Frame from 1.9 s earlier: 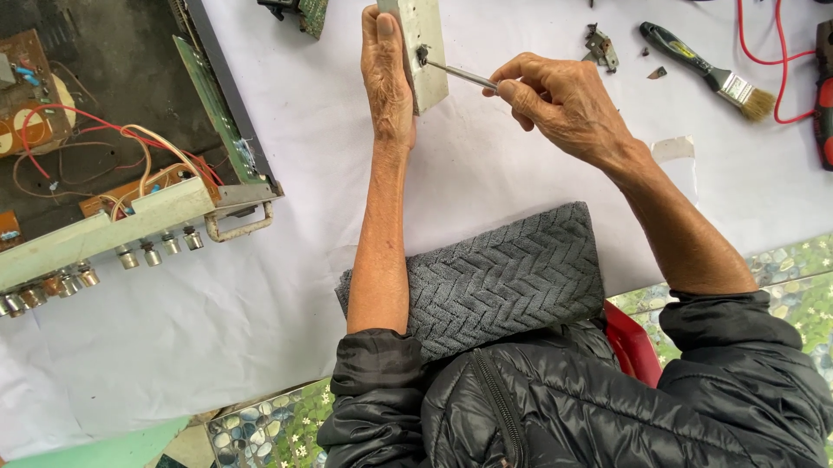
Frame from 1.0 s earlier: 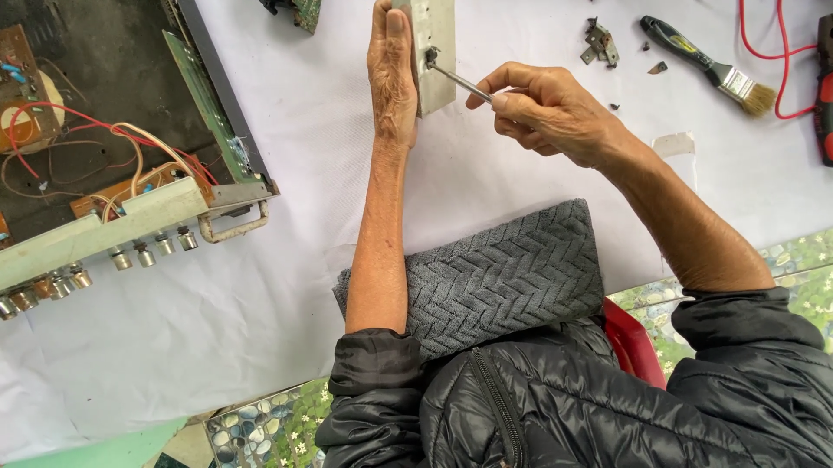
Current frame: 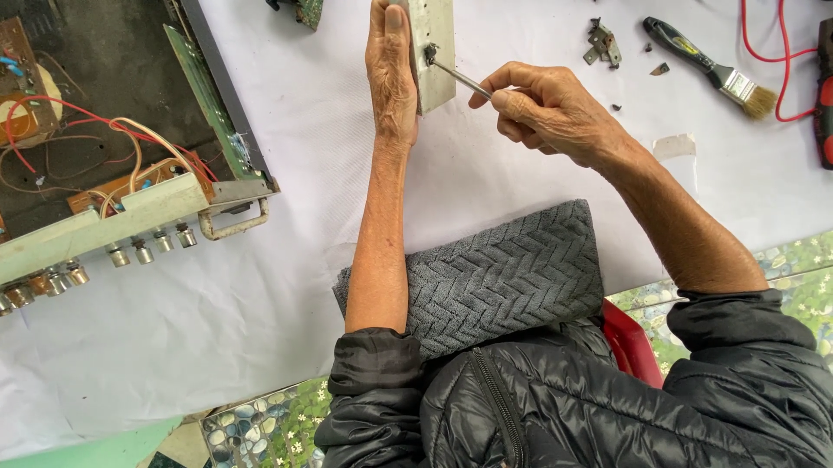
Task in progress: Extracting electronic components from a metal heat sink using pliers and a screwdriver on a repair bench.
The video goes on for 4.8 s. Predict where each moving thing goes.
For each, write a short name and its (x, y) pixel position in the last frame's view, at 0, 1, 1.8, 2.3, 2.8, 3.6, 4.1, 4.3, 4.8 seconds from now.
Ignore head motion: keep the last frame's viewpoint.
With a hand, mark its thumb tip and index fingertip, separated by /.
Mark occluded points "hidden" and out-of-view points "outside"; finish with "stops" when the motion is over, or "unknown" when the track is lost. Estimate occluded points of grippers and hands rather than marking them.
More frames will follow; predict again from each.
silver metal heat sink: (431, 43) (434, 47) (439, 49) (475, 55) (461, 60) hidden hidden hidden hidden
clear-handled tester screwdriver: (484, 92) (493, 88) (497, 87) (545, 94) (543, 85) (577, 138) hidden hidden hidden
left hand: (392, 7)/(419, 7) (391, 12)/(432, 4) (397, 16)/(427, 0) (465, 25)/(465, 16) unknown
right hand: (499, 97)/(476, 109) (506, 99)/(484, 102) (506, 103)/(490, 103) (552, 106)/(544, 96) (565, 102)/(553, 92) (503, 328)/(470, 276) (503, 321)/(471, 264) (504, 323)/(472, 267) (509, 316)/(477, 265)

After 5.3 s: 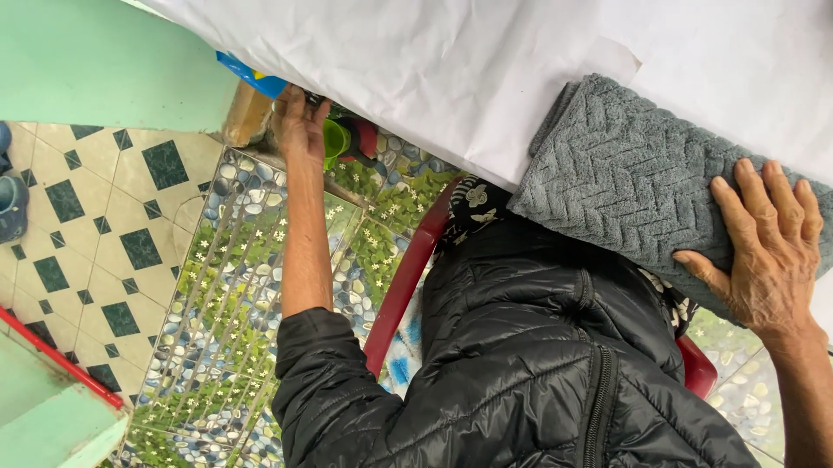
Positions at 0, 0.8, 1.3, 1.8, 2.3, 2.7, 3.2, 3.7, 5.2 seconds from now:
black keypad mobile phone: hidden (342, 117) (343, 118) (350, 118) (348, 121) (347, 120) (339, 114) (320, 94) hidden
left hand: (301, 93)/(290, 83) (358, 125)/(349, 117) (359, 125)/(343, 112) (365, 132)/(348, 114) (366, 138)/(347, 118) (364, 136)/(350, 123) (356, 130)/(342, 119) (340, 104)/(303, 83) (359, 94)/(339, 84)
right hand: (677, 253)/(716, 182) (679, 252)/(718, 182) (680, 252)/(721, 183) (680, 252)/(723, 181) (681, 252)/(725, 180) (682, 253)/(723, 180) (683, 252)/(724, 180) (685, 249)/(725, 179) (690, 244)/(748, 172)

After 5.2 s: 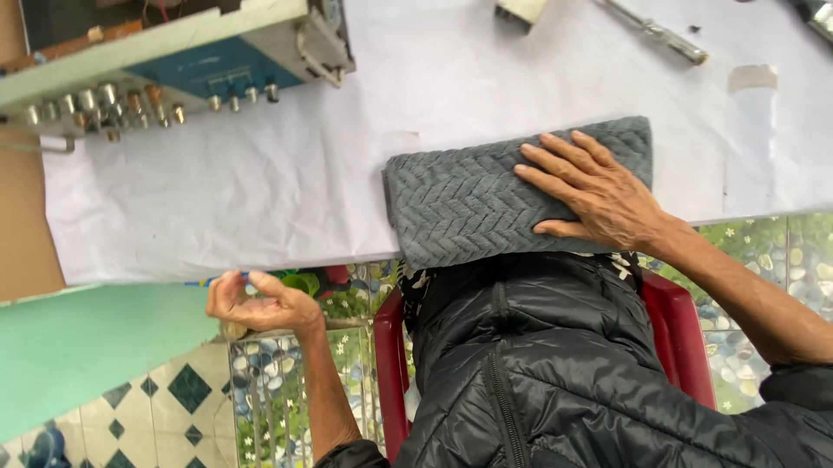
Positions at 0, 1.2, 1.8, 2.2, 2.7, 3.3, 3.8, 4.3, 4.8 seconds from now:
silver metal heat sink: (522, 9) outside outside outside outside outside outside outside outside
clear-handled tester screwdriver: (651, 29) (659, 4) outside outside outside outside outside outside outside
left hand: (246, 272)/(230, 274) (538, 26)/outside (539, 23)/outside (541, 21)/outside outside outside (555, 7)/outside (546, 3)/outside outside
right hand: (532, 228)/(517, 166) (648, 23)/(653, 4) outside outside outside (607, 13)/(595, 8) (589, 14)/(600, 11) (580, 0)/outside (559, 4)/outside

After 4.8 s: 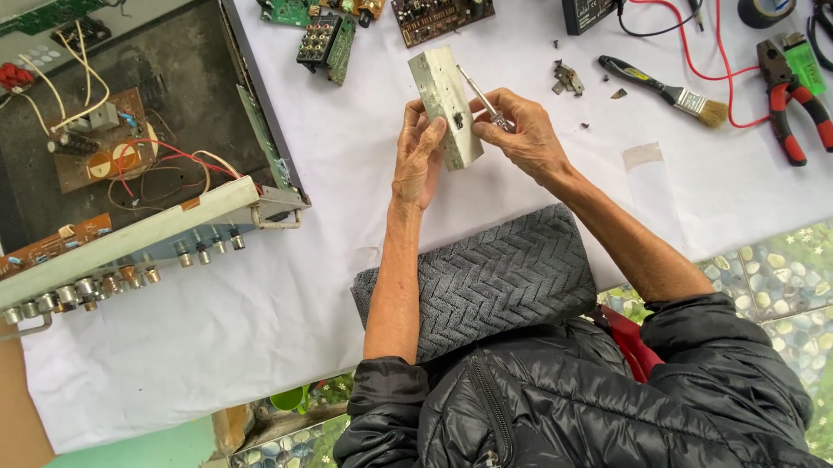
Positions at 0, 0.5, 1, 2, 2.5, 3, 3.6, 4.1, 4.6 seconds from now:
silver metal heat sink: (446, 107) (428, 110) (424, 111) (434, 111) (441, 112) (446, 113) (444, 113) (439, 117) (438, 121)
clear-handled tester screwdriver: (485, 103) (482, 138) (484, 143) (496, 145) (499, 148) (501, 147) (495, 144) stops
left hand: (440, 121)/(438, 101) (404, 105)/(426, 98) (399, 105)/(425, 99) (418, 106)/(428, 102) (429, 107)/(437, 105) (436, 111)/(434, 84) (432, 114)/(440, 100) (427, 114)/(444, 109) (425, 115)/(444, 118)
right hand: (469, 126)/(471, 104) (492, 134)/(471, 123) (488, 149)/(470, 136) (496, 149)/(492, 141) (494, 143)/(479, 159) (488, 149)/(498, 177) (486, 144)/(511, 163) (484, 148)/(517, 152) (489, 146)/(518, 138)

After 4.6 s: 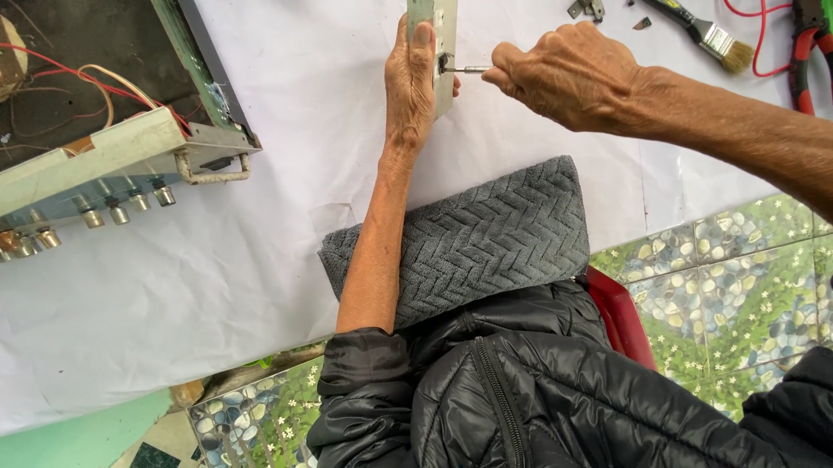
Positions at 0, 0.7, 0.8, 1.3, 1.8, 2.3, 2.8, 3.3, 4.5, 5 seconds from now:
silver metal heat sink: (439, 39) (417, 31) (415, 26) (420, 21) (466, 44) (487, 31) (500, 40) (490, 40) (487, 39) (477, 39)
clear-handled tester screwdriver: (492, 70) (483, 57) (489, 63) (514, 52) (558, 90) stops
red and black pliers: (814, 39) (814, 39) (814, 39) (814, 39) (814, 39) (814, 39) (814, 39) (814, 39) outside (743, 8)
left hand: (421, 29)/(441, 36) (385, 17)/(431, 18) (378, 17)/(438, 21) (387, 18)/(439, 19) (443, 35)/(457, 29) (431, 23)/outside (508, 100)/(458, 4) (472, 88)/(451, 7) (486, 76)/(450, 15) (473, 79)/(435, 22)
right hand: (493, 78)/(528, 70) (472, 69)/(504, 68) (474, 71)/(494, 61) (511, 75)/(507, 52) (547, 55)/(564, 8) outside outside unknown

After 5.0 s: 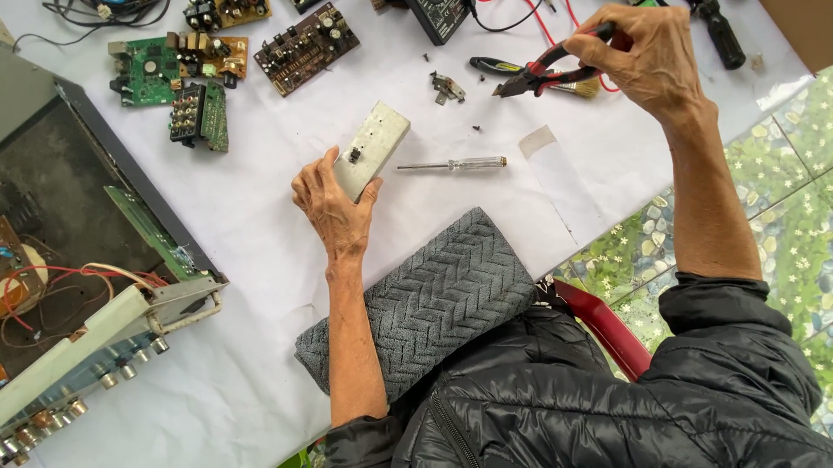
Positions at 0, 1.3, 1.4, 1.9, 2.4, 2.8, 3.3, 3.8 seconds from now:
silver metal heat sink: (371, 149) (369, 148) (367, 150) (359, 157) (361, 156) (355, 165) (367, 149) (366, 153)
red and black pliers: (553, 68) (477, 89) (464, 103) (372, 176) (356, 178) (360, 151) (351, 132) (323, 140)
left hand: (380, 178)/(333, 150) (378, 172)/(335, 149) (366, 173)/(335, 146) (357, 180)/(350, 153) (354, 178)/(351, 167) (362, 181)/(340, 158) (386, 178)/(328, 153) (379, 177)/(334, 159)
right hand: (567, 40)/(573, 48) (485, 16)/(465, 27) (474, 28)/(452, 20) (347, 156)/(327, 139) (338, 175)/(327, 163) (338, 161)/(336, 154) (338, 85)/(359, 116) (323, 120)/(300, 136)

